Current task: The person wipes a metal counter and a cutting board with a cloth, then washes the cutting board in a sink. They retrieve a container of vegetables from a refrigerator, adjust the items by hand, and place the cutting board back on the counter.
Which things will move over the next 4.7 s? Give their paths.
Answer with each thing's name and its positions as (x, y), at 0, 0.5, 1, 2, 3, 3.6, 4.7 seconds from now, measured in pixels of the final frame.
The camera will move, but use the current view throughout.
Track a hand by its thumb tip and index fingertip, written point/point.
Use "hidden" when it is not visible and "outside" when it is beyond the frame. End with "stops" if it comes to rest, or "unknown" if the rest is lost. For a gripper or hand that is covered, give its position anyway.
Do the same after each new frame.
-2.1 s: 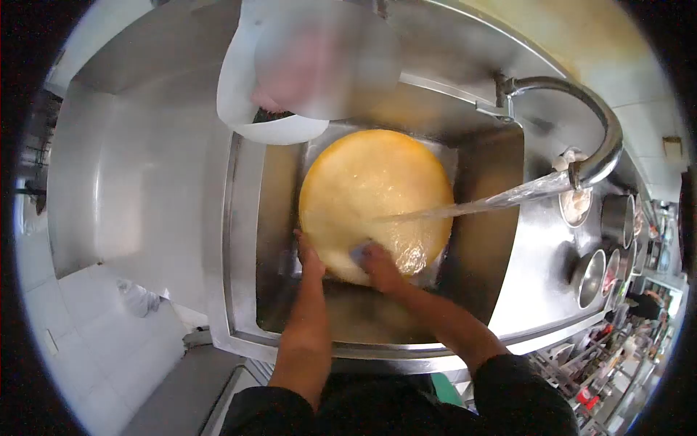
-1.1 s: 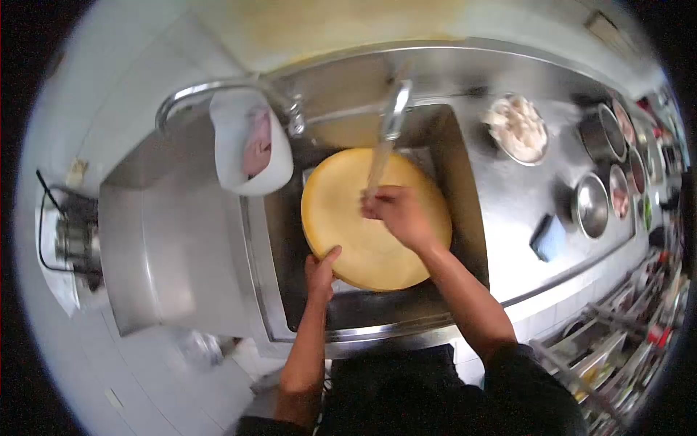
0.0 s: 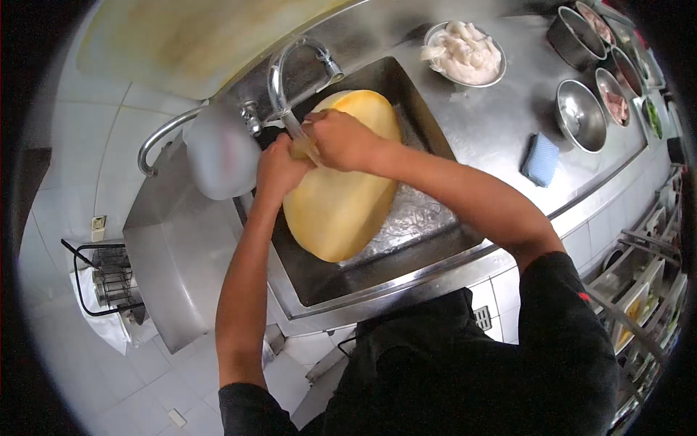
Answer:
round yellow cutting board: (342, 180) (363, 188) (369, 191) (370, 202) (134, 277) (156, 204) (155, 187)
left hand: (318, 163)/(294, 148) (353, 183)/(327, 157) (359, 196)/(332, 168) (340, 250)/(327, 221) (102, 333)/(85, 318) (114, 240)/(100, 222) (112, 219)/(93, 205)
right hand: (325, 147)/(317, 137) (313, 112)/(311, 105) (330, 91)/(333, 79) (393, 201)/(372, 183) (103, 334)/(87, 313) (116, 229)/(108, 215) (271, 137)/(274, 130)

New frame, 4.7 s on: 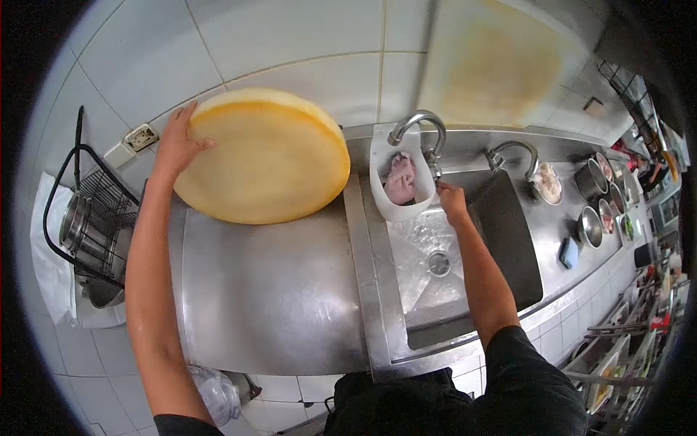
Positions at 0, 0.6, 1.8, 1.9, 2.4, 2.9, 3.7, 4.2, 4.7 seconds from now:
round yellow cutting board: (262, 157) (263, 167) (258, 198) stops
left hand: (207, 142)/(195, 100) (209, 152)/(194, 108) (253, 393)/(246, 390) (255, 397)/(248, 395) outside outside unknown
right hand: (438, 186)/(435, 182) (455, 184)/(461, 173) (440, 174)/(440, 167) (427, 211)/(425, 205) outside outside outside unknown

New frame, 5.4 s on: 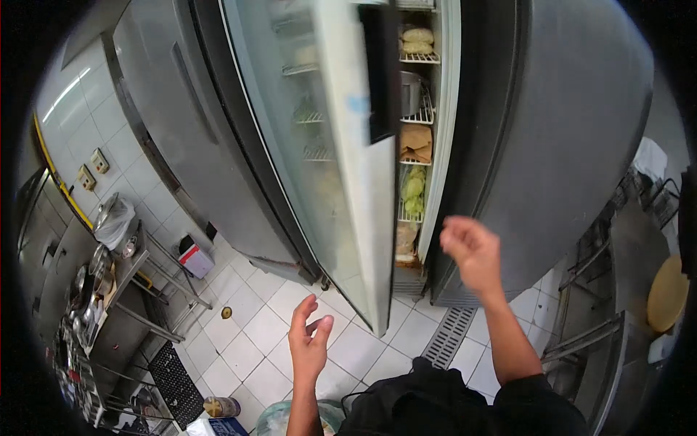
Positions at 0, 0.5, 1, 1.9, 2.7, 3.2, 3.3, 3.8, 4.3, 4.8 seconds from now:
glass refrigerator door: (321, 153) (191, 202) (205, 226) (223, 212) (206, 180) (158, 106) stops
left hand: (326, 318)/(312, 298) (218, 317)/(221, 305) (174, 296)/(182, 290) (191, 287)/(188, 301) (231, 310)/(230, 324) (263, 246)/(260, 249) (263, 234)/(259, 236) (255, 235)/(250, 234) (244, 237)/(240, 234) (253, 218)/(250, 216)
right hand: (446, 239)/(446, 228) (479, 377)/(481, 379) (455, 320)/(455, 321) (400, 189)/(409, 185) (400, 187)/(413, 185) (406, 176)/(405, 176) (408, 166)/(409, 166) (399, 141)/(400, 139) (344, 85)/(346, 81) (317, 12)/(319, 8)

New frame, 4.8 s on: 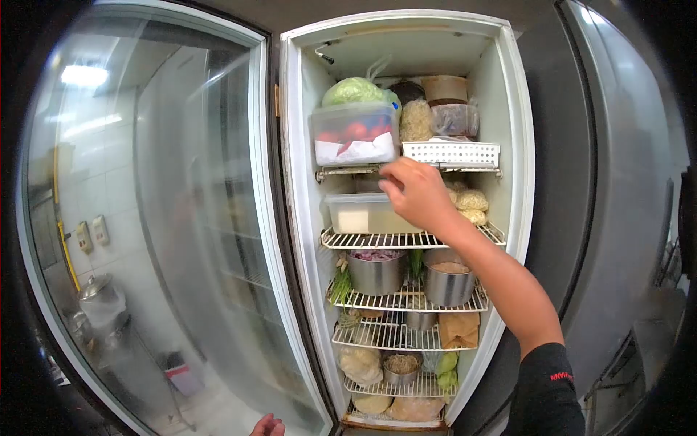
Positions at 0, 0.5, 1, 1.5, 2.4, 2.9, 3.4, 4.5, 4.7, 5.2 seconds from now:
clear plastic container of tomatoes and chilies: (355, 135) (353, 135) (345, 129) (347, 160) (610, 424) hidden (630, 388) (619, 415) (620, 407) (622, 400)
plastic bag of shredded cabbage: (356, 93) (344, 93) (332, 77) (316, 60) hidden hidden hidden (629, 398) (630, 393) (635, 382)
left hand: (279, 426)/(271, 415) (276, 427)/(268, 417) (288, 362)/(290, 348) (253, 173)/(308, 156) (571, 397)/(594, 400) (608, 415)/(615, 417) (615, 384)/(622, 393) (599, 408)/(606, 409) (605, 398)/(609, 399) (605, 398)/(601, 403)
right hand: (387, 184)/(389, 176) (345, 116)/(362, 101) (311, 99)/(353, 96) (298, 113)/(385, 108) unknown

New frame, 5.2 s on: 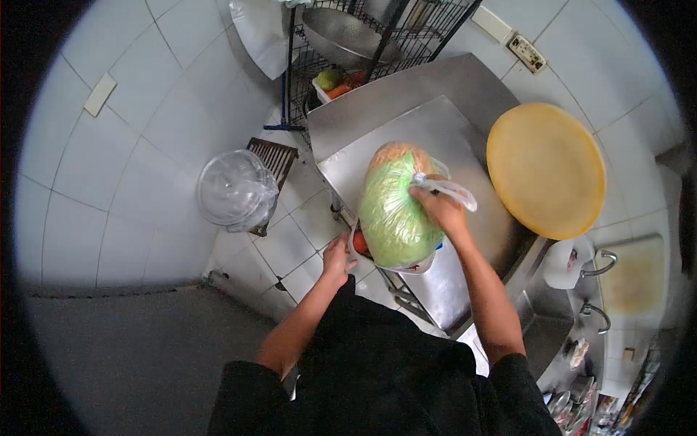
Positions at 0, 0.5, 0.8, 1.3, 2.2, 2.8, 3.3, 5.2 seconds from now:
clear plastic container of tomatoes and chilies: (387, 240) (388, 147) stops
plastic bag of shredded cabbage: (401, 207) (406, 200) (519, 124) (537, 327) outside hidden hidden hidden
left hand: (346, 232)/(348, 237) (342, 242)/(348, 245) (357, 273)/(354, 269) (364, 408)/(356, 395) unknown
right hand: (414, 194)/(427, 182) (438, 149)/(440, 157) (628, 126)/(613, 121) (606, 314)/(605, 305) unknown

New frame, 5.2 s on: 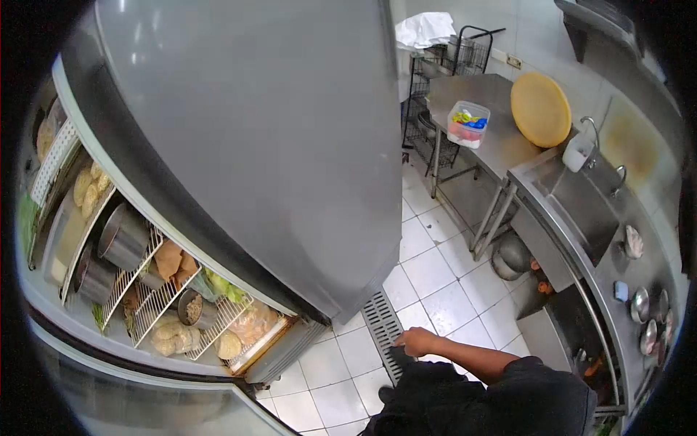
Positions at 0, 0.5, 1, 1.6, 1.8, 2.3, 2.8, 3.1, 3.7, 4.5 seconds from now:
small blue plastic bag: (476, 123) (476, 123) (476, 123) (476, 123) (476, 123) (476, 123) (481, 114) (475, 103) (474, 109) (474, 109)

